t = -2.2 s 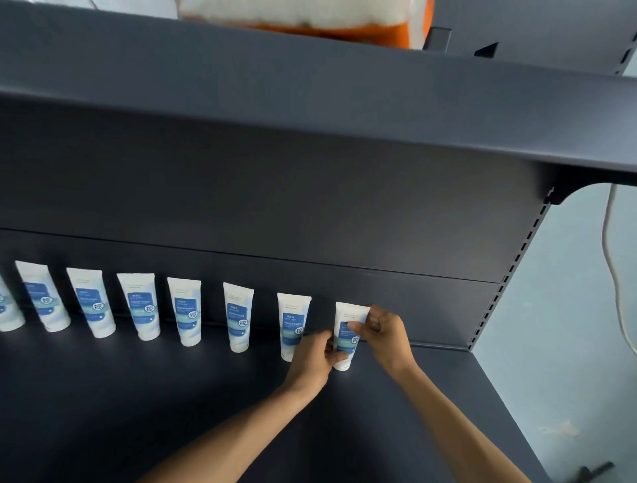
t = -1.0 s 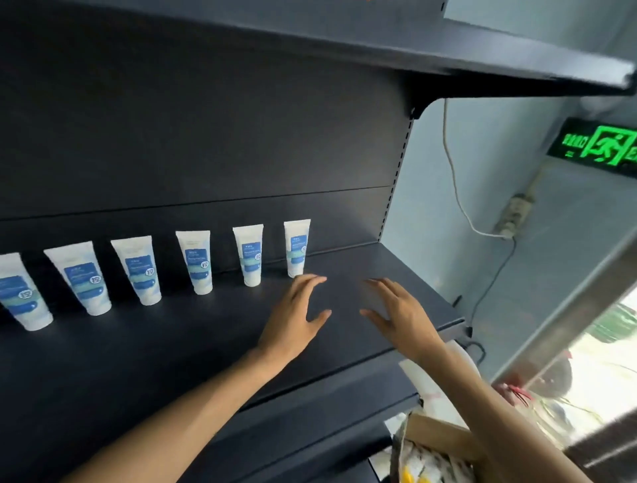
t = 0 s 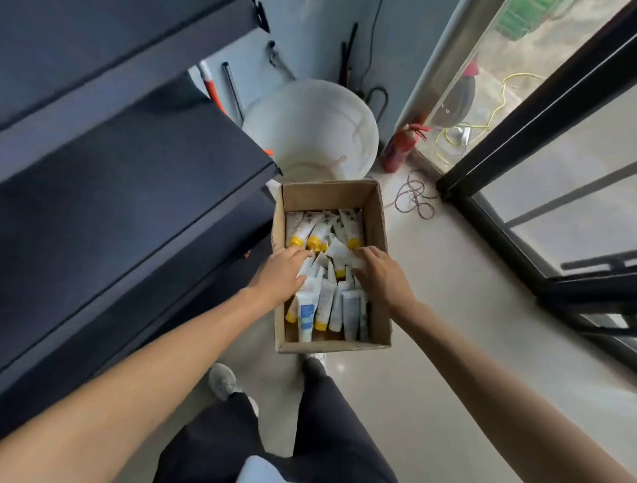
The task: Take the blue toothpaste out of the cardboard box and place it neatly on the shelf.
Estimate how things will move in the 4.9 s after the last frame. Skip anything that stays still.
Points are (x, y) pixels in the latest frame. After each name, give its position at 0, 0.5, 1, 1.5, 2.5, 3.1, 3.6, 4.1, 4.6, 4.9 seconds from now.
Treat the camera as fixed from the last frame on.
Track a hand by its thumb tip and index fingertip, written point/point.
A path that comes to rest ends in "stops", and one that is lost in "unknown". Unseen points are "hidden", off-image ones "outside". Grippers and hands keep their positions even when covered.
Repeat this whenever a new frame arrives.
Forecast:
white and blue toothpaste tube: (308, 313) (308, 313) (310, 315) (312, 292) (172, 123) outside outside outside outside outside
white and blue toothpaste tube: (351, 314) (351, 314) (344, 317) (342, 276) (215, 57) outside outside outside outside outside
left hand: (306, 272)/(312, 251) (304, 300)/(302, 291) (312, 308)/(309, 302) (310, 284)/(309, 279) (155, 77)/(148, 67) outside outside outside outside outside
right hand: (354, 272)/(356, 255) (348, 289)/(351, 287) (346, 312)/(345, 289) (346, 271)/(346, 265) (212, 26)/outside outside outside outside outside outside

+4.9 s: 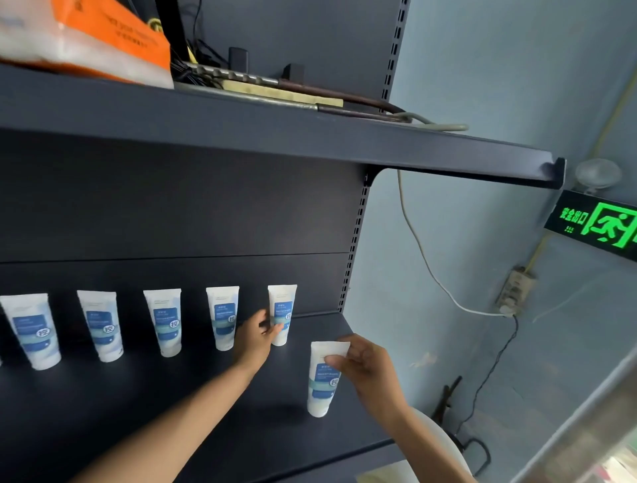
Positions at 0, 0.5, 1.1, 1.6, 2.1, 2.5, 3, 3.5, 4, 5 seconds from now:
white and blue toothpaste tube: (324, 377) (315, 361) (291, 330) (287, 335) stops
left hand: (282, 326)/(279, 316) (305, 396)/(302, 367) (289, 350)/(290, 334) (285, 356)/(287, 339) (269, 360)/(261, 335) (298, 400)/(298, 366) outside outside outside outside
right hand: (328, 361)/(330, 356) (318, 342)/(319, 334) (293, 316)/(299, 314) (291, 323)/(294, 319) (310, 344)/(315, 320) (347, 396)/(346, 357) outside outside outside outside

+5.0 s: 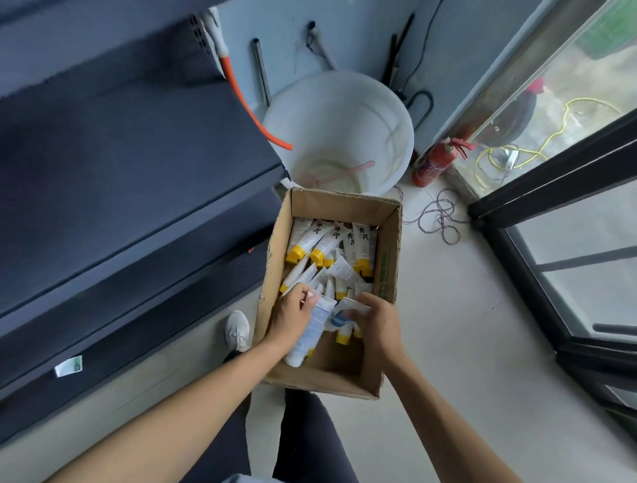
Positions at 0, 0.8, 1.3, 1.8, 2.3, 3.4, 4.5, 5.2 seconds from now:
white and blue toothpaste tube: (344, 313) (285, 194) hidden hidden hidden outside outside outside
white and blue toothpaste tube: (310, 332) (233, 239) outside hidden hidden outside outside outside
left hand: (313, 295)/(312, 299) (216, 180)/(218, 179) unknown
right hand: (347, 313)/(353, 316) (281, 171)/(312, 181) unknown

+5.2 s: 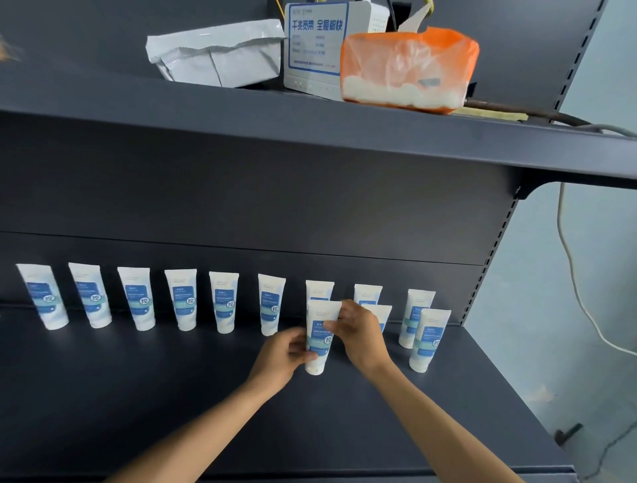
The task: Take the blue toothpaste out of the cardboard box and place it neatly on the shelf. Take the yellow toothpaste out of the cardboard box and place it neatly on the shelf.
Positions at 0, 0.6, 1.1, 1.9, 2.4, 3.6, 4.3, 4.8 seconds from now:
left hand: (315, 357)/(319, 337) (315, 350)/(321, 332) (311, 357)/(312, 331) (404, 482)/(414, 431) outside outside outside outside
right hand: (328, 326)/(328, 317) (326, 325)/(327, 318) (327, 330)/(328, 313) outside/(458, 458) outside outside outside outside

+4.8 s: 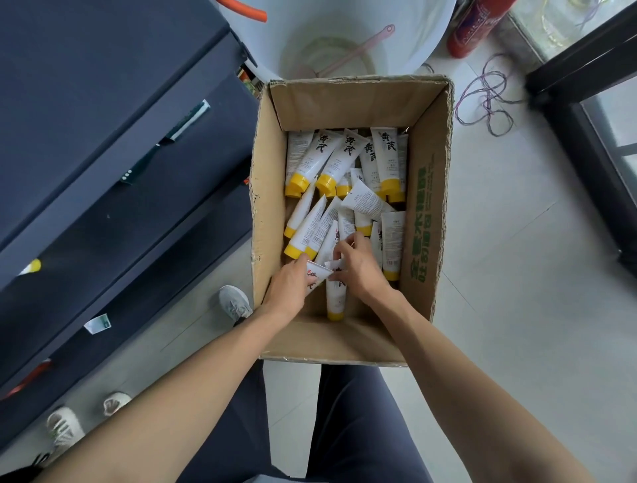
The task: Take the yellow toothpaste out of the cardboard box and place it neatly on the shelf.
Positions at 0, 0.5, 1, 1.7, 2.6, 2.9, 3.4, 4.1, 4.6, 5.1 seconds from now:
white toothpaste tube with yellow cap: (315, 276) (316, 280) (301, 254) (34, 84) hidden hidden hidden hidden hidden hidden
white toothpaste tube with yellow cap: (336, 293) (346, 296) (353, 266) hidden hidden hidden hidden hidden hidden hidden
left hand: (315, 278)/(309, 270) (318, 272)/(309, 266) (301, 256)/(296, 252) unknown
right hand: (332, 277)/(339, 259) (348, 299)/(351, 284) (349, 260)/(353, 241) unknown

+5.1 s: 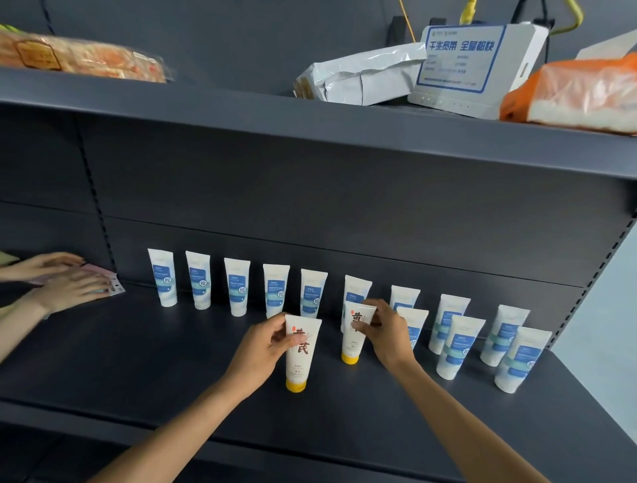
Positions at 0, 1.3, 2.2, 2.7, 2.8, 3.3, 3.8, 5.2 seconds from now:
white toothpaste tube with yellow cap: (300, 353) (303, 331) (305, 326) (305, 322) (305, 322) (306, 324) (306, 324) hidden
left hand: (304, 337)/(303, 330) (302, 361)/(304, 336) (305, 351)/(308, 328) (305, 346)/(305, 317) (304, 344)/(297, 309) (297, 339)/(297, 301) (419, 409)/(425, 368) outside
right hand: (355, 326)/(362, 308) (309, 309)/(308, 308) (313, 308)/(309, 305) (312, 308)/(312, 292) (314, 308)/(317, 287) (345, 334)/(348, 306) (462, 428)/(472, 389) outside

